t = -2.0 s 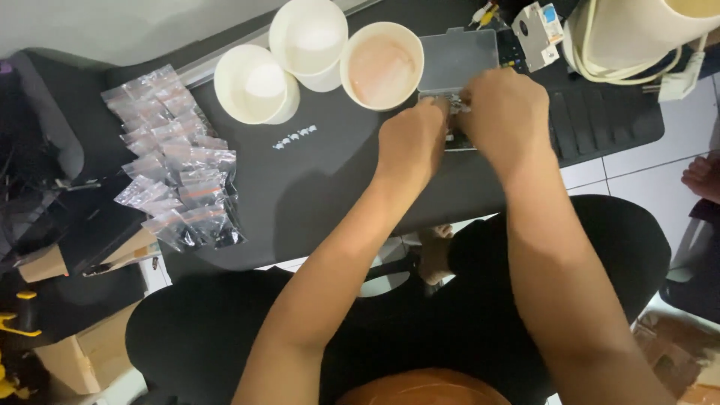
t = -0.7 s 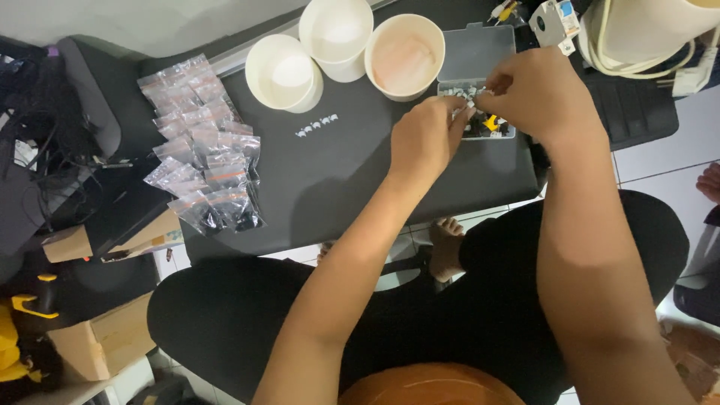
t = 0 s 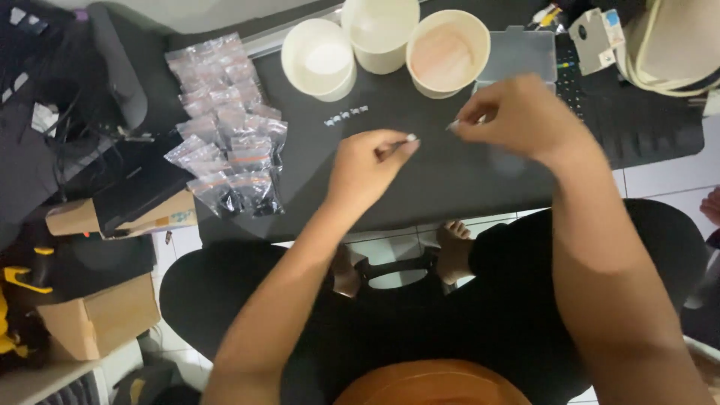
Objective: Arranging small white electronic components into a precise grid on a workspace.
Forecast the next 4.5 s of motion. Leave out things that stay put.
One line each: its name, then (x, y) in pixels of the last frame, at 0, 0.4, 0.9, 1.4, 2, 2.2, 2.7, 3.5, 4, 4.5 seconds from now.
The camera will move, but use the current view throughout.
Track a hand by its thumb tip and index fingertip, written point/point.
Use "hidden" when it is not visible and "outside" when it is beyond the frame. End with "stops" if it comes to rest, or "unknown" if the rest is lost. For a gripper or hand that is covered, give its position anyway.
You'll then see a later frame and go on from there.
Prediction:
small white plastic clip: hidden hidden hidden hidden hidden hidden (353, 137) (328, 129) stops
left hand: (415, 144)/(412, 144) (346, 164)/(348, 158) (342, 163)/(343, 157) (335, 170)/(338, 165) (337, 168)/(334, 160) (343, 148)/(345, 142) (350, 139)/(351, 138) (328, 132)/(327, 135) stops
right hand: (455, 128)/(462, 132) (371, 160)/(377, 153) (369, 166)/(369, 155) (371, 151)/(373, 148) (373, 150)/(373, 146) (368, 145)/(368, 140) (362, 140)/(361, 137) (354, 164)/(359, 160) (360, 152)/(361, 146) (360, 145)/(361, 138)

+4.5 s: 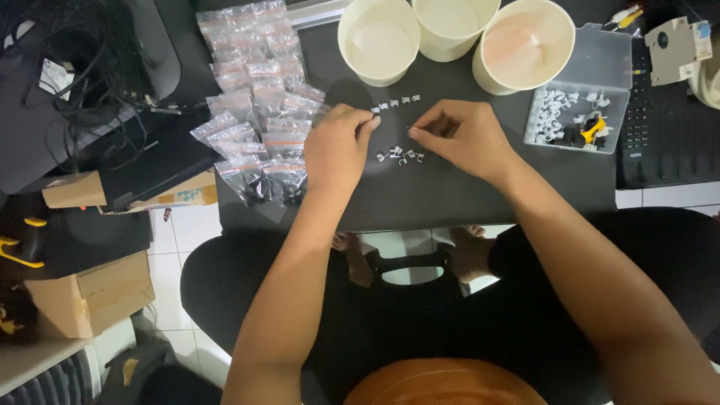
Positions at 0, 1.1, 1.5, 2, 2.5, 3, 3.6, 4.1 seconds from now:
small white plastic clip: (376, 116) (392, 115) (385, 115) (385, 114) hidden hidden hidden hidden
small white plastic clip: hidden hidden hidden hidden (393, 152) (402, 123) (402, 113) (398, 111)
left hand: (375, 120)/(370, 121) (387, 121)/(386, 126) (379, 121)/(381, 125) (380, 118)/(378, 119) (383, 118)/(376, 118) (394, 129)/(393, 121) (395, 117)/(394, 117) (387, 113)/(389, 118)
right hand: (414, 135)/(416, 128) (420, 134)/(416, 102) (420, 135)/(414, 105) (419, 136)/(413, 109) (400, 153)/(399, 144) (410, 128)/(408, 122) (416, 125)/(416, 118) (415, 140)/(415, 131)

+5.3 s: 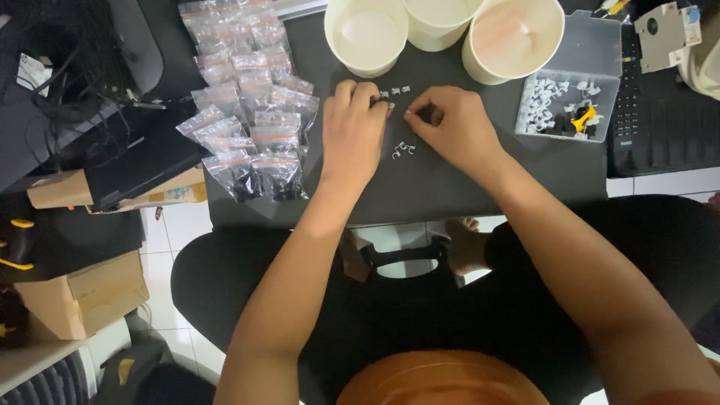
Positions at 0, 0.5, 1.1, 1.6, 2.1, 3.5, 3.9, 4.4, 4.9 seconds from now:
small white plastic clip: (390, 105) hidden hidden (374, 106) stops
small white plastic clip: (407, 113) (408, 101) stops
small white plastic clip: hidden hidden (390, 115) (390, 119) (397, 118) (398, 111) (398, 103) stops
left hand: (387, 105)/(383, 108) (389, 108)/(385, 113) (385, 119)/(385, 123) (391, 126)/(387, 129) (400, 125)/(390, 116) (392, 118)/(393, 117) (378, 123)/(371, 121) (372, 129)/(369, 129) (368, 156)/(370, 144)
right hand: (414, 117)/(415, 111) (417, 103)/(415, 99) (410, 102)/(412, 99) (406, 127)/(399, 106) (406, 127)/(404, 114) (406, 116)/(403, 110) (406, 109)/(404, 104) stops

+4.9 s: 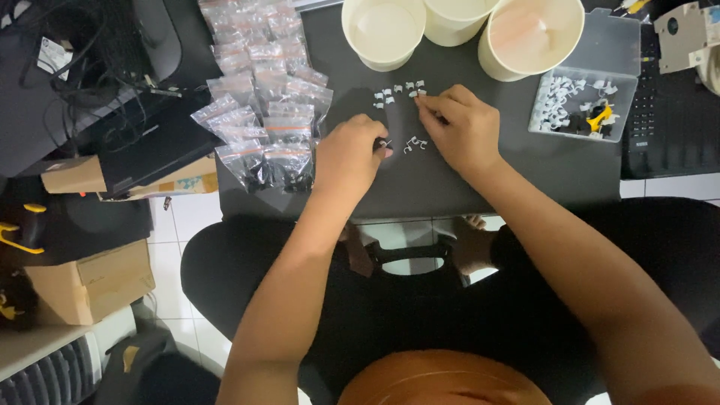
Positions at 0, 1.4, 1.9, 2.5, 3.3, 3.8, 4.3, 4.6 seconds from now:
small white plastic clip: (385, 143) (399, 116) (406, 115) (403, 110) (397, 97) stops
small white plastic clip: (407, 150) (407, 150) (407, 150) (407, 150) (407, 150) (407, 150) (404, 147) (396, 141)
left hand: (380, 149)/(383, 138) (394, 125)/(394, 110) (388, 138)/(387, 125) (383, 141)/(377, 126) (389, 138)/(376, 127) (391, 137)/(380, 134) (401, 155)/(400, 148) (392, 148)/(392, 141)
right hand: (420, 101)/(423, 99) (411, 118)/(406, 111) (410, 117)/(406, 110) (409, 114)/(408, 109) (401, 100)/(405, 103) (407, 107)/(410, 108) (417, 142)/(417, 134) (419, 144)/(419, 138)

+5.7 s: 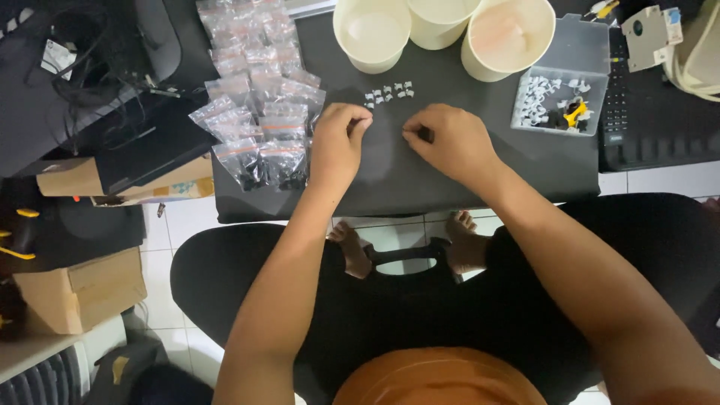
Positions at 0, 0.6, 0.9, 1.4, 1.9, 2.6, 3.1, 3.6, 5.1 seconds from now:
right hand: (411, 134)/(409, 129) (404, 123)/(401, 120) (396, 121)/(394, 117) (388, 117)/(395, 110) (391, 116)/(389, 114) (391, 111)/(390, 109) (390, 110)/(388, 108) (389, 111)/(388, 108) (411, 137)/(410, 132)

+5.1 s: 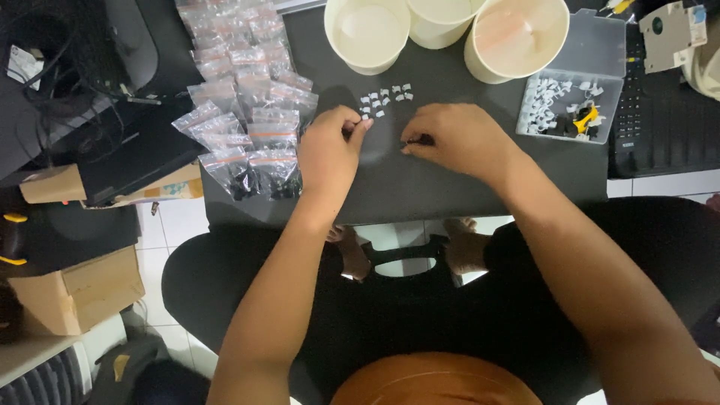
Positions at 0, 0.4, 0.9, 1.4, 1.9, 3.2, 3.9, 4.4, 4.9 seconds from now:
right hand: (409, 144)/(408, 139) (412, 149)/(414, 142) (409, 151)/(412, 143) (407, 148)/(410, 143) (405, 147)/(409, 142) (404, 138)/(405, 134) (400, 131)/(403, 115) (402, 117)/(395, 111) (399, 118)/(398, 115)

